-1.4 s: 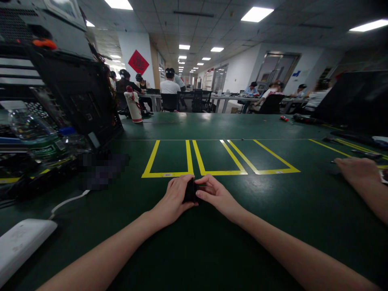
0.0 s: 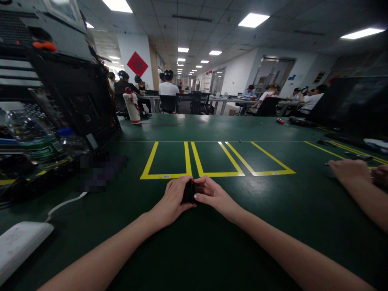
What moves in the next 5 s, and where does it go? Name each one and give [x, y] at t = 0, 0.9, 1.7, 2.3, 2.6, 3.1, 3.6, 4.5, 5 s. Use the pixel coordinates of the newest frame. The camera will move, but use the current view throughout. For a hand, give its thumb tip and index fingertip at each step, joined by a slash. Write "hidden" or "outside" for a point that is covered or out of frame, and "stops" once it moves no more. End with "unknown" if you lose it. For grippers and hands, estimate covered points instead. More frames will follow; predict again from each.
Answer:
black computer mouse: [190, 192] [190, 192] [190, 192] [189, 192] [189, 192] [190, 192] [194, 188] [199, 185] outside
left hand: [194, 205]/[196, 180] [194, 205]/[197, 180] [194, 205]/[196, 180] [194, 205]/[195, 180] [193, 205]/[196, 180] [193, 204]/[194, 179] [194, 200]/[190, 175] [200, 195]/[193, 172] outside/[104, 257]
right hand: [197, 197]/[194, 184] [197, 195]/[194, 183] [197, 197]/[194, 185] [197, 197]/[195, 186] [197, 199]/[193, 184] [197, 201]/[194, 184] [203, 193]/[204, 178] [207, 193]/[204, 177] outside/[93, 277]

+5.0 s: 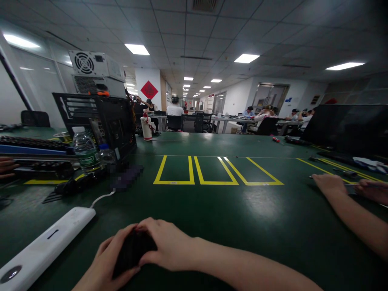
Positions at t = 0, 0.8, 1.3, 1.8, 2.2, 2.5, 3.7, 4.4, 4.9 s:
black computer mouse: [133, 249] [164, 214] [177, 200] [198, 184] stops

